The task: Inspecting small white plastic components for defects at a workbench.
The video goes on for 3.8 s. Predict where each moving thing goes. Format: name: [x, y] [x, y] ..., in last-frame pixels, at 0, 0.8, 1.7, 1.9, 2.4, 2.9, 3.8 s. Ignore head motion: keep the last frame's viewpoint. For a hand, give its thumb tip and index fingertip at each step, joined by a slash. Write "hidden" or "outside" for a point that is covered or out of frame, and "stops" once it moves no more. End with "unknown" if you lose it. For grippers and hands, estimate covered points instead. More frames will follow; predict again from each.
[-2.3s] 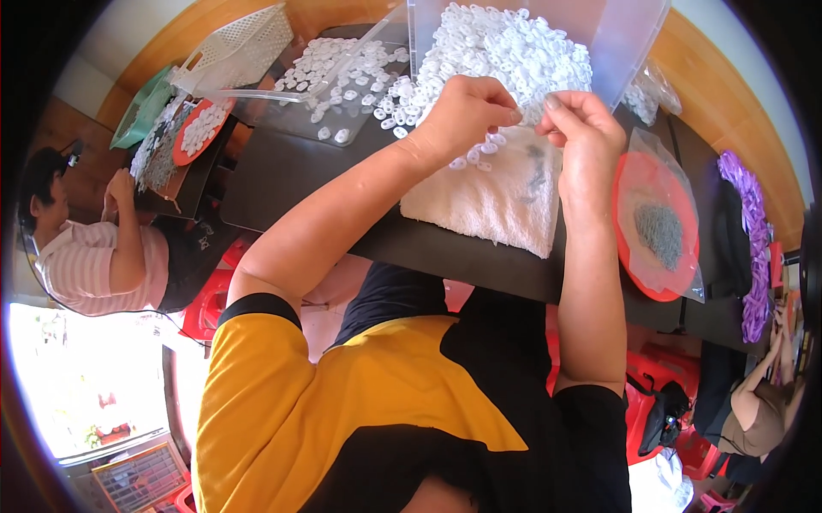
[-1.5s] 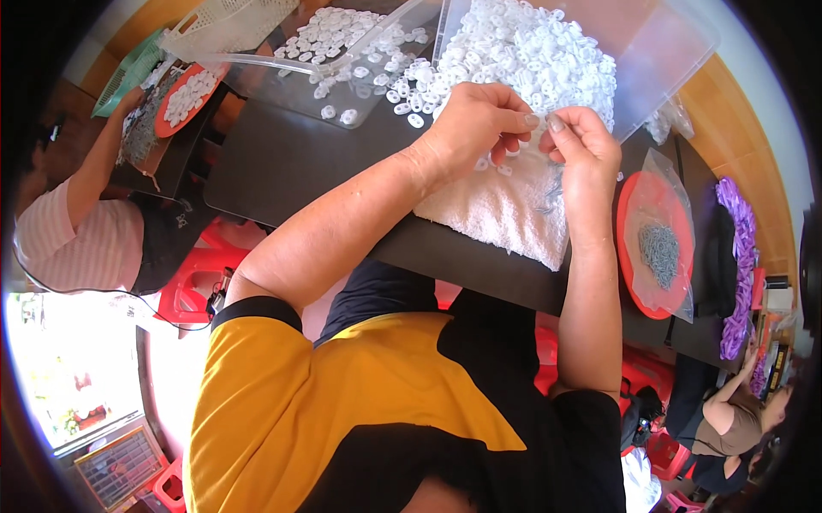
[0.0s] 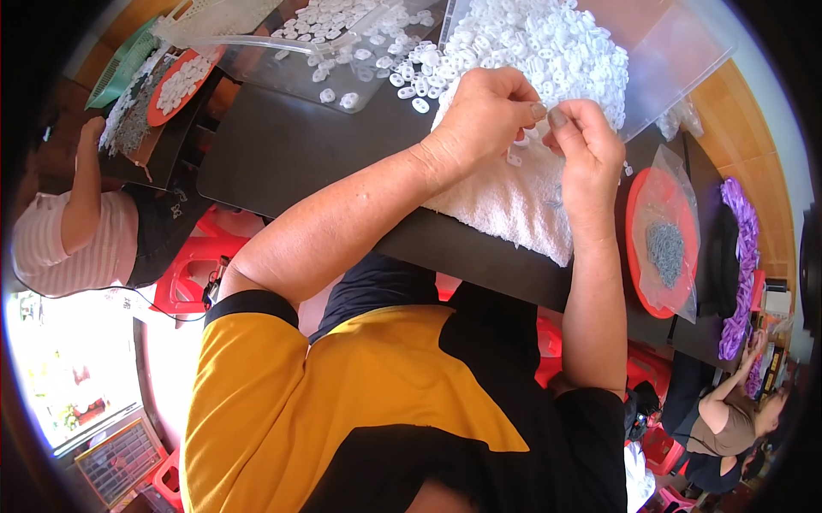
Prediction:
small white plastic insert: [543, 108] [541, 106] [533, 116] [534, 114] [509, 68] [515, 67] [520, 69]
left hand: [538, 112]/[532, 116] [536, 108]/[529, 115] [529, 114]/[525, 122] [530, 112]/[526, 120] [503, 64]/[501, 72] [505, 63]/[511, 75] [515, 65]/[518, 74]
right hand: [554, 113]/[555, 119] [561, 117]/[556, 102] [543, 124]/[537, 118] [543, 122]/[537, 115] [542, 131]/[536, 121] [539, 122]/[533, 116] [535, 113]/[531, 107]

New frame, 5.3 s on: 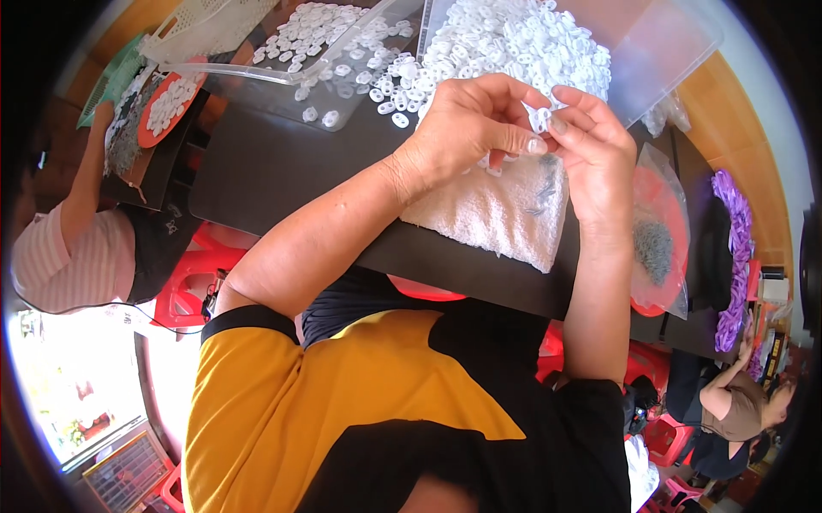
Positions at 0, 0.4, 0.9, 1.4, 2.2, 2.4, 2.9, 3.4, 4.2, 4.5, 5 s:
white oval plastic shell: [542, 121] [537, 131] [535, 132] [533, 144] [529, 147] [524, 145] [541, 136] [530, 100] [533, 47] hidden hidden
left hand: [542, 139]/[538, 116] [541, 157]/[540, 124] [543, 160]/[539, 123] [549, 169]/[534, 145] [545, 181]/[524, 140] [545, 174]/[523, 143] [541, 162]/[537, 127] [537, 126]/[522, 95] [521, 68]/[506, 38] outside [494, 159]/[492, 152]
right hand: [558, 119]/[555, 94] [557, 121]/[551, 98] [553, 123]/[538, 136] [551, 134]/[535, 151] [548, 136]/[536, 152] [543, 137]/[531, 154] [562, 122]/[543, 133] [567, 110]/[546, 124] [593, 114]/[559, 125] [588, 100]/[561, 112] [576, 98]/[566, 112]

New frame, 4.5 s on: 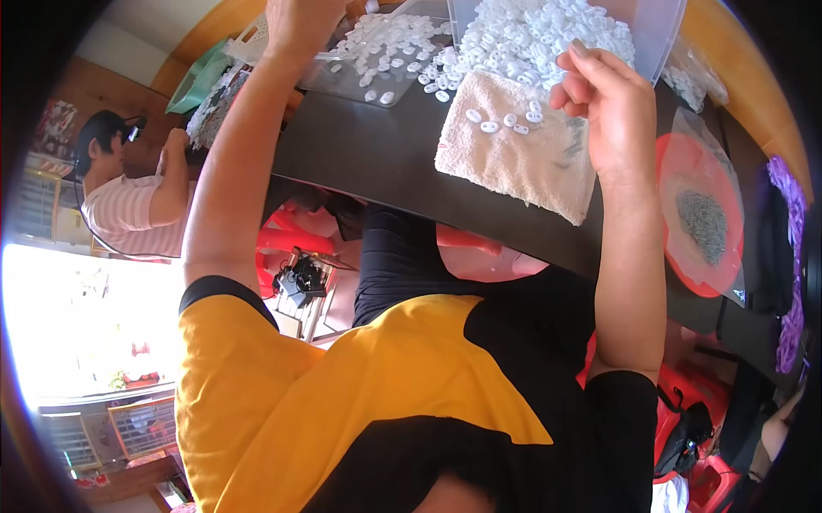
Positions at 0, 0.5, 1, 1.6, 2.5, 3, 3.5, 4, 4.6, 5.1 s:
small white plastic insert: hidden hidden hidden hidden [517, 90] [552, 80] [545, 89] [544, 90] [538, 80] [537, 82]
left hand: outside [532, 131]/[529, 124] [531, 127]/[528, 122] [531, 72]/[533, 80] [514, 97]/[512, 97] [547, 77]/[549, 84] [542, 95]/[539, 90] [539, 96]/[539, 98] [532, 84]/[533, 85] [531, 87]/[533, 86]
right hand: [576, 48]/[564, 67] [580, 57]/[576, 73] [578, 59]/[576, 76] [550, 79]/[538, 63] [558, 74]/[555, 75] [561, 75]/[559, 73] [550, 81]/[549, 79] [547, 82]/[547, 80] [548, 83]/[546, 85] [549, 85]/[547, 88]

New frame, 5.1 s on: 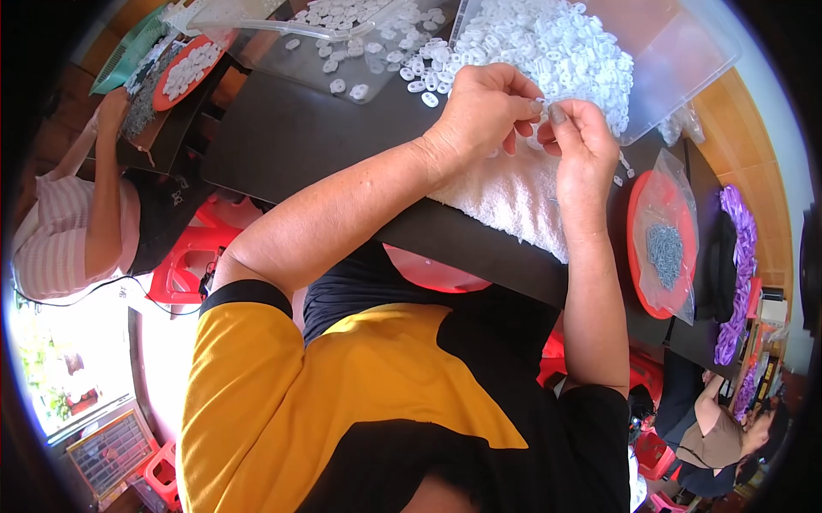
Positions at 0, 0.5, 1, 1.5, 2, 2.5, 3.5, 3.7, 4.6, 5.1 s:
small white plastic insert: [543, 104] [543, 105] [540, 110] [540, 100] [541, 109] [542, 105] [540, 104] [540, 104] [539, 111] [522, 82]
left hand: [537, 109]/[536, 106] [537, 109]/[535, 106] [533, 112]/[531, 108] [532, 105]/[529, 103] [536, 114]/[533, 110] [536, 107]/[533, 105] [537, 104]/[533, 109] [536, 104]/[531, 110] [532, 110]/[526, 115] [519, 81]/[512, 87]
right hand: [556, 111]/[552, 112] [553, 113]/[551, 114] [546, 111]/[539, 120] [560, 111]/[557, 106] [548, 111]/[545, 114] [554, 106]/[546, 109] [548, 106]/[543, 109] [551, 107]/[544, 110] [542, 117]/[541, 115] [537, 143]/[531, 136]

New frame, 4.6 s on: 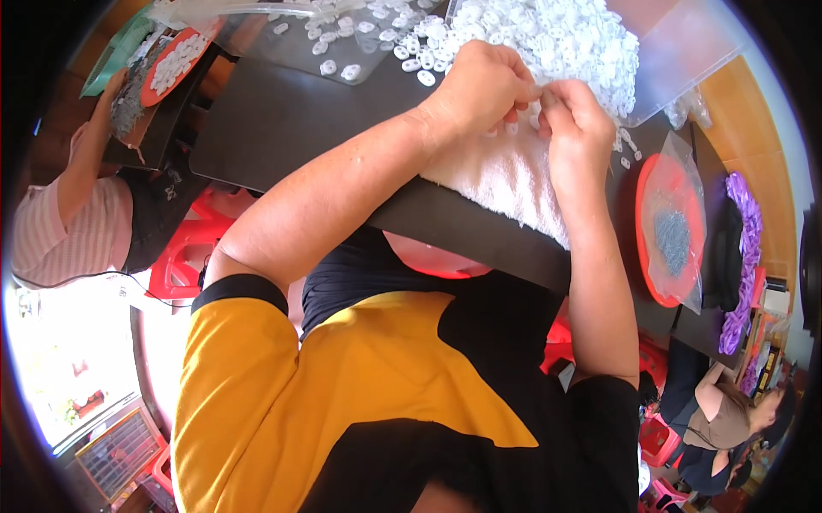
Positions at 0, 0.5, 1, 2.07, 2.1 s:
small white plastic insert: [541, 90] [522, 60] [523, 59] [546, 81] [548, 83]
white oval plastic shell: hidden [512, 129] [513, 132] [574, 96] [573, 95]
left hand: [534, 89]/[527, 95] [519, 59]/[512, 66] [521, 58]/[513, 64] [542, 82]/[536, 85] [543, 85]/[537, 88]
right hand: [545, 96]/[543, 95] [540, 123]/[534, 116] [533, 134]/[522, 128] [578, 94]/[575, 92] [581, 93]/[576, 91]

